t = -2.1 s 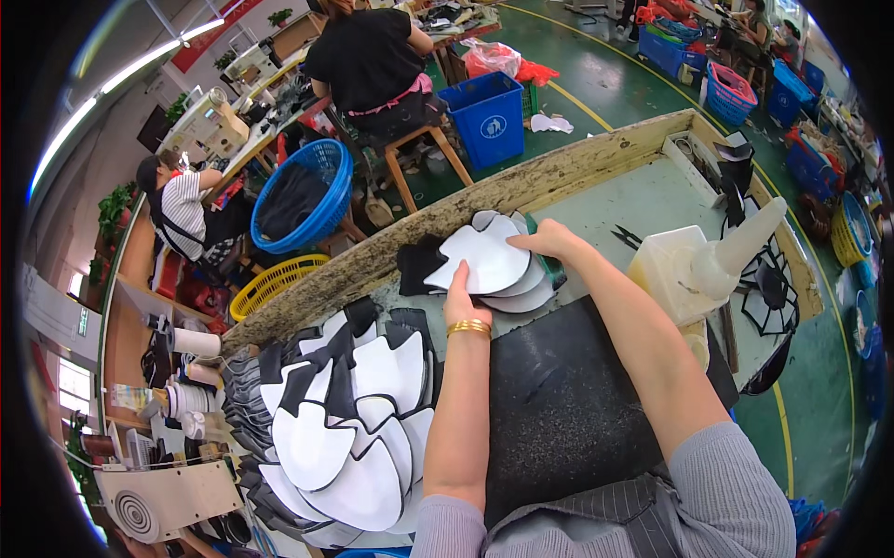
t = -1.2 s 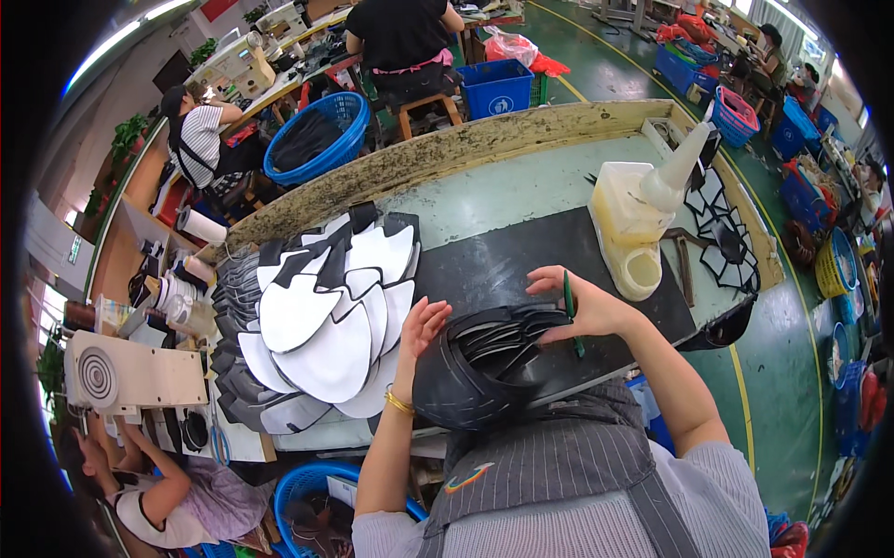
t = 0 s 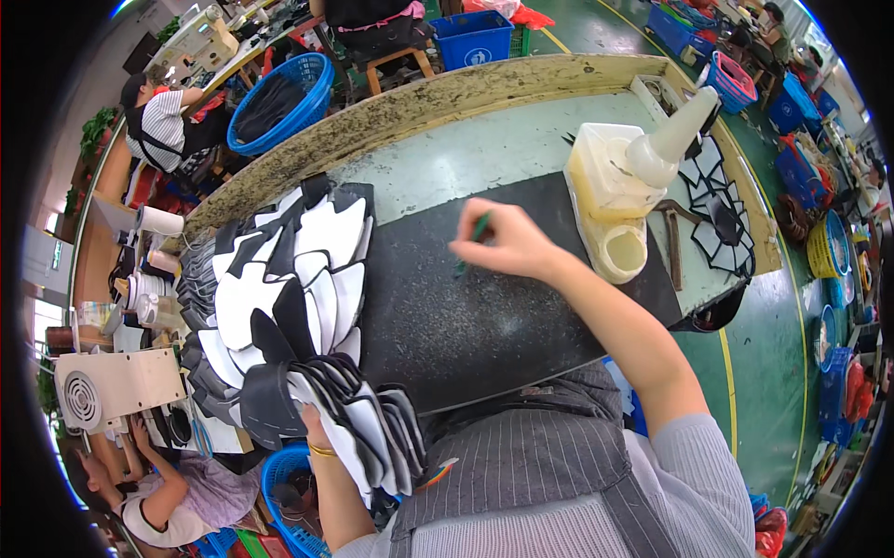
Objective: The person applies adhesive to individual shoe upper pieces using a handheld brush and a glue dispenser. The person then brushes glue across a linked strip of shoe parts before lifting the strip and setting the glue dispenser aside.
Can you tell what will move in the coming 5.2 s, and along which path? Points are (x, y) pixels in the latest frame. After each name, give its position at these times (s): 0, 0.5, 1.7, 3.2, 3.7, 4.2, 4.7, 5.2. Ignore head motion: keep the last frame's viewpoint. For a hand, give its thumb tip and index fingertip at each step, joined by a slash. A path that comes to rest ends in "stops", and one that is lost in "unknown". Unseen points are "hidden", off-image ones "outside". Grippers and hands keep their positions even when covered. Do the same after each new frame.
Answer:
green glue brush: (475, 237) (515, 193) (651, 240) (492, 267) (503, 272) (530, 328) (545, 302) (426, 223)
stack of white and black shoe uppers: (335, 412) (356, 398) (458, 304) (447, 317) stops
left hand: (310, 396)/(330, 383) (319, 398)/(323, 363) (438, 393)/(470, 349) (454, 393)/(483, 350) (446, 387)/(478, 358) (444, 388)/(478, 363) (444, 385)/(474, 358) (466, 404)/(483, 370)
right hand: (457, 250)/(470, 241) (495, 200)/(511, 193) (659, 209)/(658, 218) (473, 270)/(490, 274) (484, 276)/(505, 282) (511, 330)/(526, 328) (526, 301)/(539, 306) (412, 221)/(431, 229)

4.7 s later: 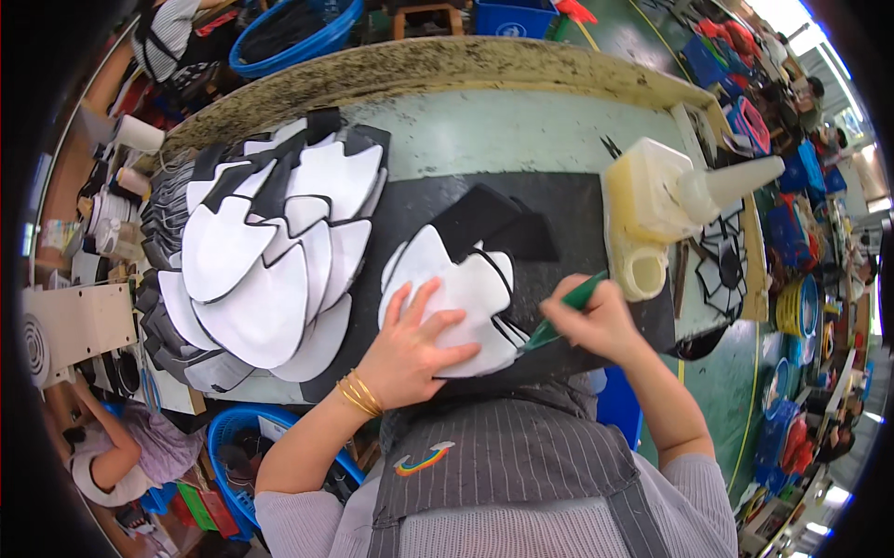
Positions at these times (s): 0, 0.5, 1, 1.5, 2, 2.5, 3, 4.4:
green glue brush: (564, 310) (453, 195) (437, 216) (451, 196) (543, 140) (457, 186) (675, 248) (501, 234)
stack of white and black shoe uppers: (451, 296) (451, 301) (453, 314) (456, 296) (459, 292) (454, 300) (484, 299) (453, 301)
white shoe upper with black tongue: (448, 301) (456, 315) (460, 329) (463, 310) (468, 305) (464, 312) (391, 208) (389, 134)
white shoe upper with black tongue: hidden hidden hidden hidden hidden hidden (476, 299) (451, 306)
left hand: (434, 374)/(474, 352) (455, 398)/(482, 367) (461, 403)/(480, 370) (461, 394)/(483, 361) (466, 391)/(486, 360) (462, 389)/(483, 359) (353, 271)/(410, 210) (467, 393)/(485, 344)
right hand: (546, 305)/(556, 311) (439, 189)/(456, 202) (433, 239)/(444, 228) (436, 204)/(447, 197) (514, 147)/(534, 147) (438, 192)/(450, 193) (685, 237)/(686, 239) (484, 233)/(501, 241)

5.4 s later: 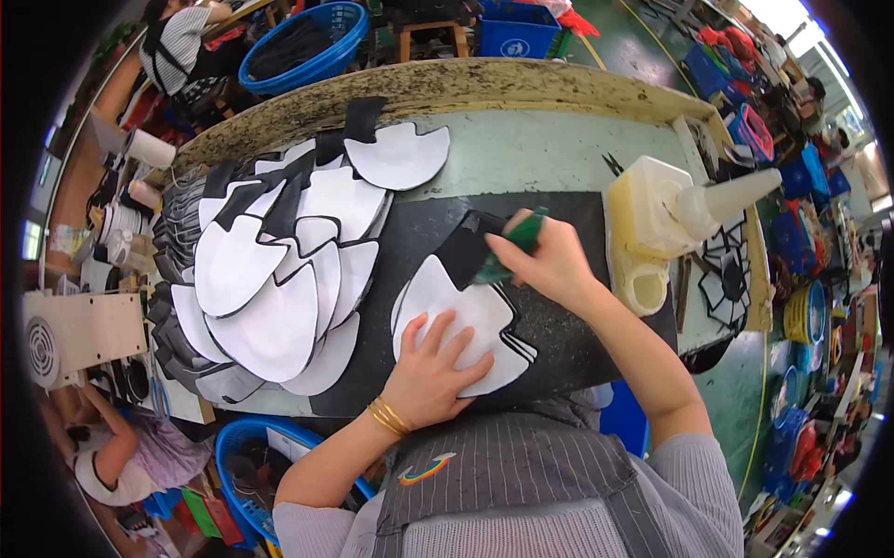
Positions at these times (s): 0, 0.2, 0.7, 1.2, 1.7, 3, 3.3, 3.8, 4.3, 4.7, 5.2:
green glue brush: (511, 247) (503, 252) (546, 339) (551, 353) (501, 242) (472, 217) (511, 203) (452, 239) (476, 224) (657, 247) (669, 277)
stack of white and black shoe uppers: (457, 315) (460, 317) (458, 312) (461, 313) (457, 323) (468, 327) (464, 322) (465, 326) (461, 322) (478, 341) (465, 312)
white shoe upper with black tongue: (455, 321) (458, 322) (455, 320) (458, 319) (457, 328) (468, 332) (466, 328) (467, 331) (463, 327) (438, 290) (360, 196)
left hand: (464, 399)/(491, 361) (464, 398)/(491, 362) (451, 393)/(485, 373) (454, 392)/(486, 370) (464, 404)/(482, 368) (475, 404)/(487, 371) (476, 405)/(488, 371) (480, 401)/(490, 367) (477, 400)/(487, 366) (411, 344)/(457, 309) (458, 398)/(479, 346)
right hand: (492, 243)/(510, 251) (485, 259)/(503, 257) (529, 340)/(543, 343) (533, 351)/(545, 350) (487, 243)/(500, 241) (456, 224)/(468, 215) (494, 212)/(501, 206) (446, 241)/(455, 240) (464, 229)/(476, 222) (646, 243)/(654, 244) (664, 264)/(661, 268)

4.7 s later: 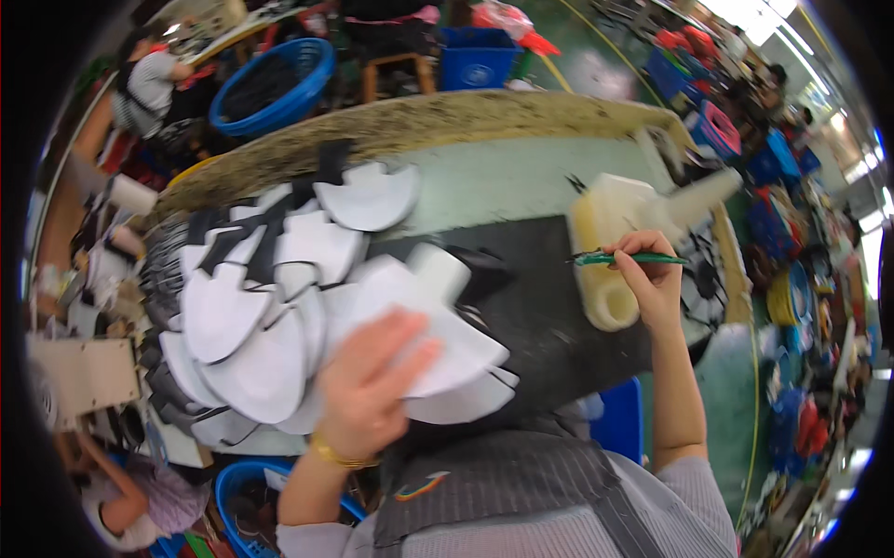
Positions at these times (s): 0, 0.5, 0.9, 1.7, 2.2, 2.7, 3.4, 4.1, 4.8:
green glue brush: (622, 258) (639, 285) (617, 304) (489, 311) (511, 348) (522, 369) (427, 279) (518, 209) (490, 237)
stack of white and black shoe uppers: (454, 370) (441, 342) (436, 343) (439, 350) (436, 345) (433, 345) (445, 362) (450, 355) (444, 348)
white shoe upper with black tongue: (412, 324) (335, 238) stops
white shoe upper with black tongue: hidden (431, 351) (436, 352) (443, 356) (438, 352) (436, 352) (446, 364) (450, 358) (447, 353)
left hand: (390, 378)/(430, 342) (444, 425)/(458, 374) (460, 423)/(468, 378) (469, 427)/(477, 379) (464, 425)/(473, 390) (459, 424)/(468, 390) (469, 435)/(478, 396) (472, 432)/(479, 392) (472, 426)/(476, 390)
right hand: (610, 256)/(619, 255) (633, 273)/(630, 276) (612, 285)/(607, 294) (467, 311)/(484, 307) (497, 349)/(513, 347) (508, 372)/(519, 368) (408, 290)/(426, 278) (475, 225)/(493, 221) (473, 247)/(478, 237)

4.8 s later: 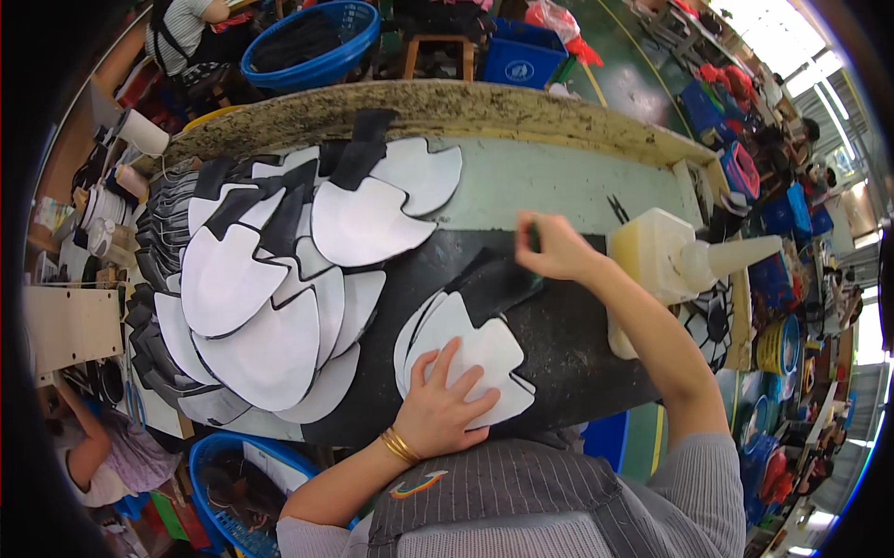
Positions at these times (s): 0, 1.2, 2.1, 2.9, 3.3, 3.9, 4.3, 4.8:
green glue brush: (532, 248) (533, 258) (461, 268) (654, 333) (675, 325) (533, 319) (509, 310) (514, 294)
white shoe upper with black tongue: (467, 357) (466, 354) (458, 352) (335, 228) stops
left hand: (480, 434)/(492, 400) (480, 431)/(495, 395) (472, 423)/(488, 388) (444, 412)/(458, 352) (441, 425)/(466, 387) (455, 428)/(490, 388) (456, 432)/(493, 398) (453, 428)/(489, 397)
right hand: (513, 255)/(520, 245) (519, 263)/(523, 259) (461, 281)/(467, 269) (654, 325)/(652, 329) (687, 306)/(680, 309) (509, 313)/(523, 318) (497, 312)/(515, 314) (506, 294)/(525, 305)

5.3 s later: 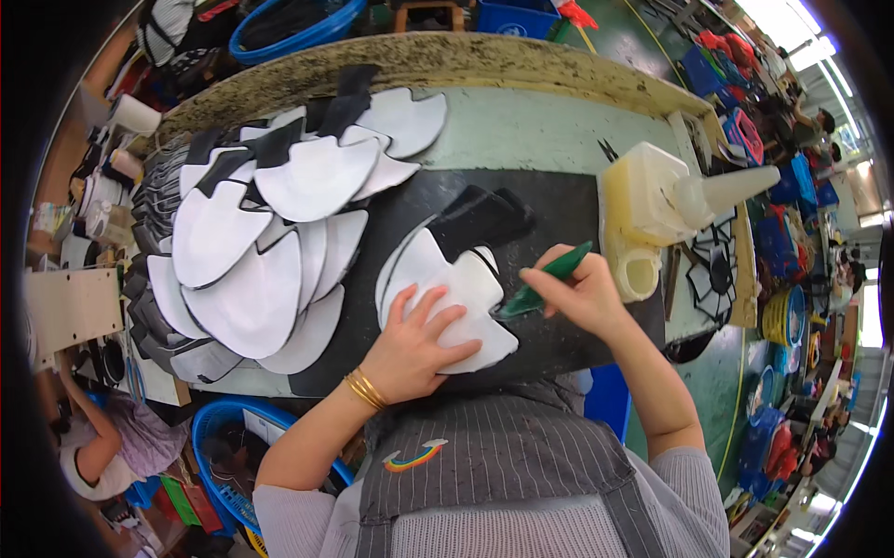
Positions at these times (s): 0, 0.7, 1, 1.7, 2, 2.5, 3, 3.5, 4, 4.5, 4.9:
green glue brush: (545, 280) (552, 327) (536, 326) (657, 266) (666, 273) (666, 271) (498, 205) (421, 218) (541, 156) (515, 133) (436, 196)
stack of white and black shoe uppers: (444, 293) (447, 295) (448, 293) (450, 290) (451, 294) (446, 299) (444, 297) (454, 313) (457, 297) stops
left hand: (439, 369)/(475, 345) (437, 368)/(471, 349) (436, 369)/(471, 348) (428, 366)/(456, 344) (429, 369)/(459, 342) (427, 372)/(456, 332) (443, 381)/(466, 324) (459, 383)/(473, 330) (463, 375)/(476, 325) stops
right hand: (515, 283)/(530, 289) (528, 323)/(538, 324) (512, 321)/(526, 319) (654, 254)/(653, 265) (666, 249)/(659, 255) (668, 250)/(666, 263) (493, 197)/(500, 209) (411, 227)/(435, 216) (511, 171)/(521, 163) (481, 147)/(500, 143) (409, 209)/(442, 201)

